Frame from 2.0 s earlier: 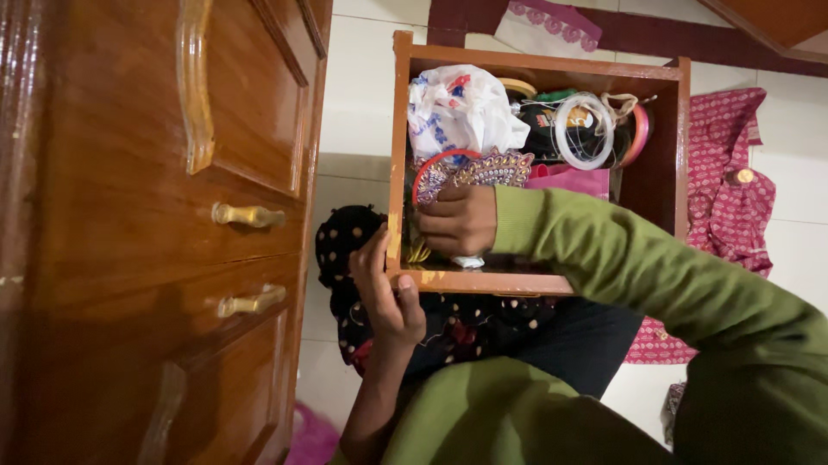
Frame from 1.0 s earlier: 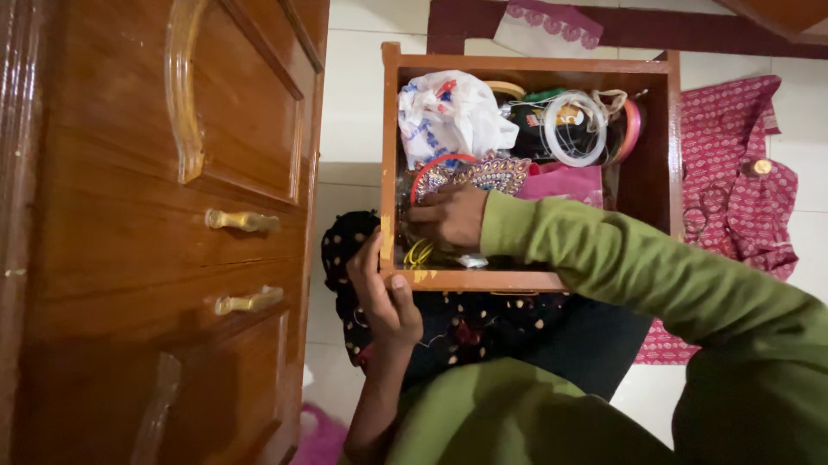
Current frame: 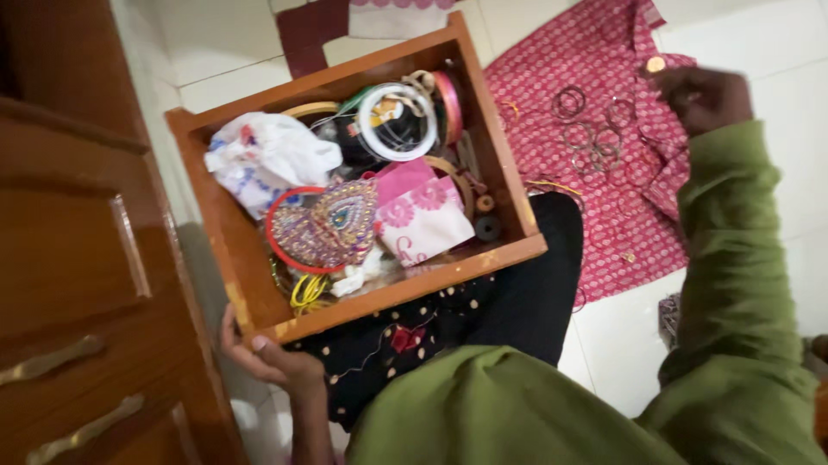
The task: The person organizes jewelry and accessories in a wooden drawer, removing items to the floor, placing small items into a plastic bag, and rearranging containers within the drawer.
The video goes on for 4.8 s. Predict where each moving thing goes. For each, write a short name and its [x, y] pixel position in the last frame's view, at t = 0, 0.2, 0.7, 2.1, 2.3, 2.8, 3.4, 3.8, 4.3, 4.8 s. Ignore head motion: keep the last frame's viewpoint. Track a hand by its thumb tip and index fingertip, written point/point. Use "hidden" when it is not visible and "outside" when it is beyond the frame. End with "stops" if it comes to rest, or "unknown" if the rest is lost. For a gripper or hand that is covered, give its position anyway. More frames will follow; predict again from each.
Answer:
wooden drawer: [360, 187] [356, 185] [350, 187] [345, 196] [328, 206] [315, 214] [319, 211] [328, 208] [354, 197] [354, 187]
thin dark maroon bangle: hidden hidden hidden [300, 190] [261, 251] hidden hidden hidden hidden hidden
left hand: [257, 333]/[231, 306] [257, 332]/[231, 307] [254, 340]/[229, 314] [259, 343]/[232, 313] [257, 345]/[228, 316] [257, 348]/[227, 314] [254, 349]/[228, 314] [260, 345]/[232, 311] [266, 343]/[240, 312] [244, 350]/[225, 321]
right hand: [665, 91]/[651, 82] [641, 147]/[633, 140] [576, 199]/[589, 184] [353, 186]/[338, 181] [295, 237]/[263, 235] [289, 250]/[262, 247] [273, 253]/[267, 246] [299, 259]/[279, 247] [294, 237]/[272, 236] [642, 52]/[630, 49]

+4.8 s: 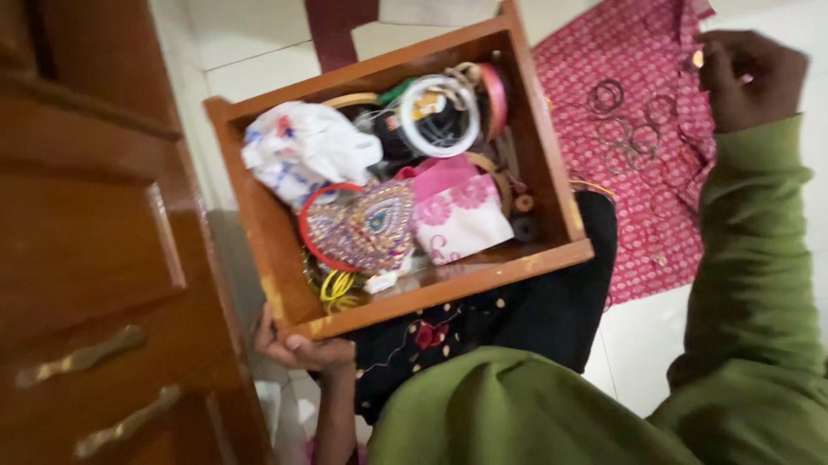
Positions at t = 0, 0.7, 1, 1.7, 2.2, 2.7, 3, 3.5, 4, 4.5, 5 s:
wooden drawer: [401, 178] [396, 177] [401, 174] [401, 178] [390, 192] [364, 202] [360, 204] [363, 204] [402, 194] [376, 188] [366, 186]
thin dark green bangle: hidden hidden hidden [569, 40] [312, 296] [311, 287] [317, 279] hidden hidden hidden hidden
left hand: [289, 336]/[268, 306] [295, 329]/[272, 301] [298, 325]/[274, 300] [290, 338]/[267, 308] [296, 340]/[269, 309] [292, 343]/[264, 310] [289, 344]/[264, 310] [288, 343]/[262, 310] [302, 337]/[276, 304] [270, 351]/[248, 318] [262, 349]/[241, 321]
right hand: [716, 53]/[701, 48] [605, 188]/[609, 168] [628, 179]/[634, 175] [589, 95]/[593, 96] [334, 297]/[336, 286] [306, 282]/[324, 289] [318, 266]/[330, 275] [324, 286]/[349, 263] [364, 252]/[379, 245] [666, 83]/[665, 84] [606, 186]/[607, 181]

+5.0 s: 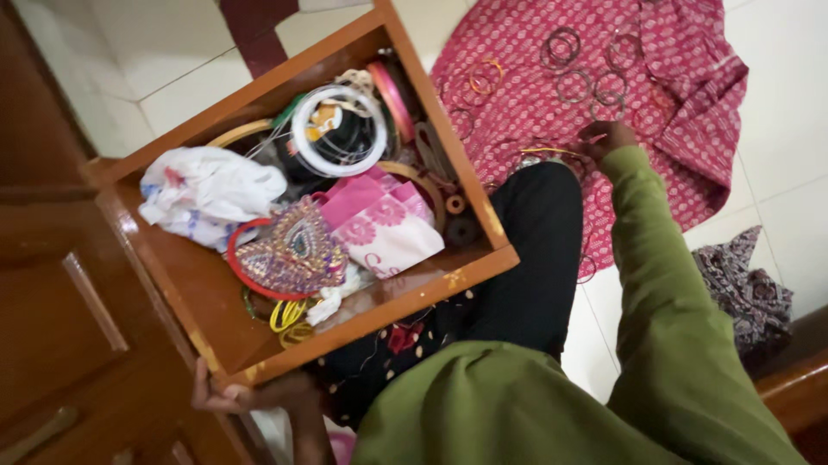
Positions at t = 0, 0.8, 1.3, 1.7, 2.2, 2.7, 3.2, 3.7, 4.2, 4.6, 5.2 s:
wooden drawer: [308, 200] [323, 197] [321, 210] [312, 217] [299, 236] [299, 241] [305, 237] [311, 235] [323, 224] [321, 217] [330, 227]
short yellow wire: [550, 150] [568, 159] [619, 29] [439, 33] [415, 51] [381, 73] [328, 107] [332, 91] stops
green plastic bag: [541, 161] [541, 161] [541, 161] [541, 161] [541, 161] [541, 161] [541, 161] [541, 161] [541, 161] [541, 161] [564, 199]
left hand: [222, 392]/[204, 362] [225, 386]/[208, 355] [230, 385]/[214, 354] [241, 383]/[221, 350] [249, 384]/[219, 356] [249, 385]/[218, 356] [253, 383]/[223, 354] [254, 379]/[225, 348] [241, 380]/[220, 347] [224, 389]/[206, 356] [226, 398]/[208, 362]
right hand: [581, 142]/[581, 135] [600, 163]/[600, 158] [647, 20]/[645, 24] [478, 29]/[473, 18] [442, 26]/[440, 21] [414, 28]/[410, 37] [332, 88]/[344, 89] [353, 91]/[378, 90] [549, 62]/[524, 54] [623, 176]/[607, 168] [562, 223]/[588, 181]

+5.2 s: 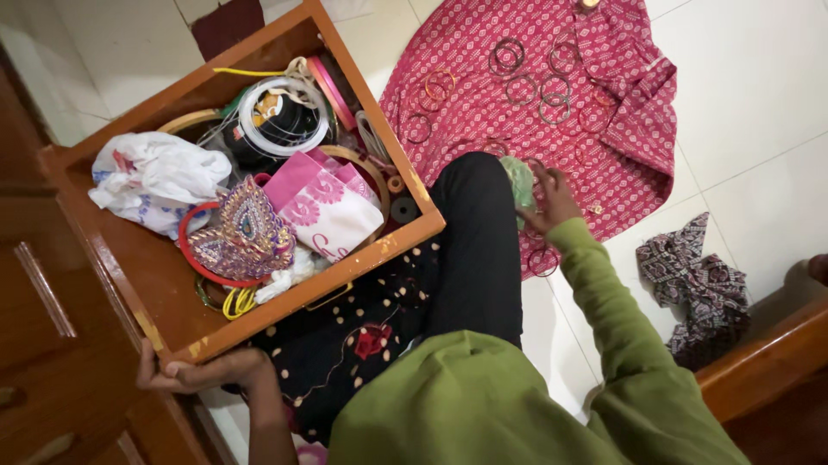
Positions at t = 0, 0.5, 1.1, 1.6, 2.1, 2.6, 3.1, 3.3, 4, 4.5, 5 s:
wooden drawer: [248, 191] [235, 199] [215, 197] [224, 185] [236, 182] stops
green plastic bag: [519, 185] [532, 178] [557, 170] [545, 171] [554, 174] [548, 169] [545, 184] [542, 193] [552, 201] [539, 232] [533, 228]
left hand: [164, 369]/[152, 339] [170, 364]/[158, 337] [167, 361]/[153, 333] [168, 360]/[159, 332] [355, 306]/[363, 307] [533, 217]/[501, 198] [496, 184]/[486, 182] [505, 197]/[491, 191] [502, 212]/[506, 212] [497, 240]/[487, 178] [501, 259]/[479, 196]
right hand: [518, 207]/[538, 164] [554, 179]/[546, 166] [604, 151]/[607, 142] [571, 167]/[582, 150] [593, 140]/[590, 131] [592, 151]/[589, 134] [589, 186]/[584, 164] [584, 199]/[580, 174] [625, 197]/[624, 179] [567, 212]/[568, 205] [516, 246]/[519, 241]

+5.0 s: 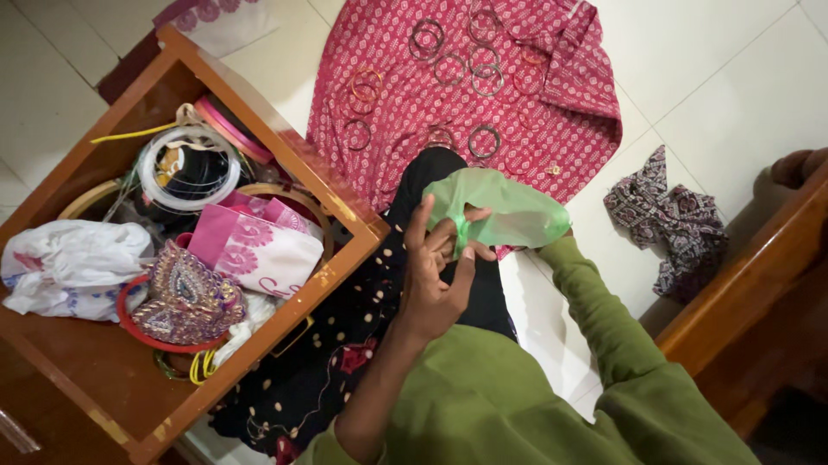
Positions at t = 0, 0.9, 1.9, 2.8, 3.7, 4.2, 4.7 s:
green plastic bag: [494, 211] [475, 210] [469, 210] [477, 214] [476, 217] [465, 211] [460, 208]
thin orange bangle: hidden hidden hidden hidden [521, 160] [473, 217] hidden
left hand: [469, 251]/[426, 194] [446, 260]/[408, 190] [446, 273]/[411, 198] [449, 271]/[412, 196] stops
right hand: [502, 220]/[503, 214] [513, 232]/[510, 213] [504, 193]/[497, 182] [515, 190]/[507, 175] [549, 168]/[551, 160] [472, 225]/[469, 209] [466, 218]/[465, 209]

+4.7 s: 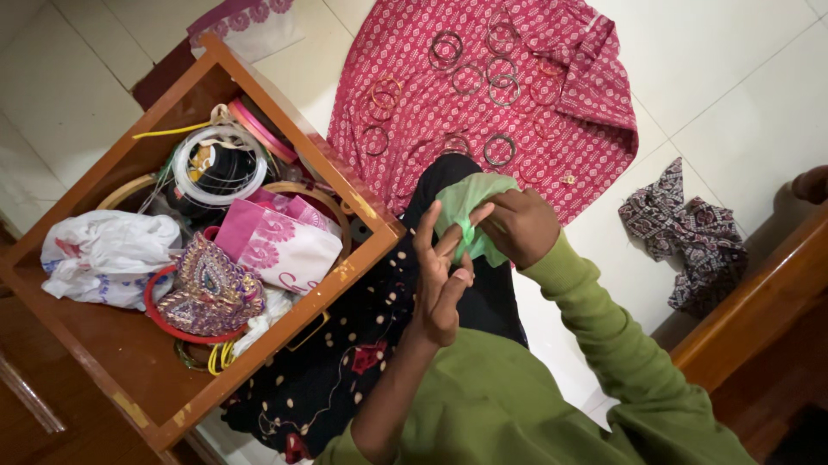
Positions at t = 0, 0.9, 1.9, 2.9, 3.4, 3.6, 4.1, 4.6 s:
green plastic bag: [474, 216] [491, 223] [481, 216] [466, 212] [462, 214] [470, 216] [511, 216] [491, 314]
left hand: [464, 273]/[433, 200] [466, 275]/[435, 201] [451, 269]/[401, 198] [453, 277]/[412, 203] [455, 275]/[414, 204] [460, 267]/[418, 205] [469, 251]/[428, 203] outside/[236, 430]
right hand: [479, 227]/[478, 217] [528, 181]/[533, 173] [526, 179]/[525, 179] [472, 228]/[470, 217] [478, 225]/[468, 215] [496, 221]/[505, 201] [584, 192]/[587, 160] [580, 159]/[583, 138]

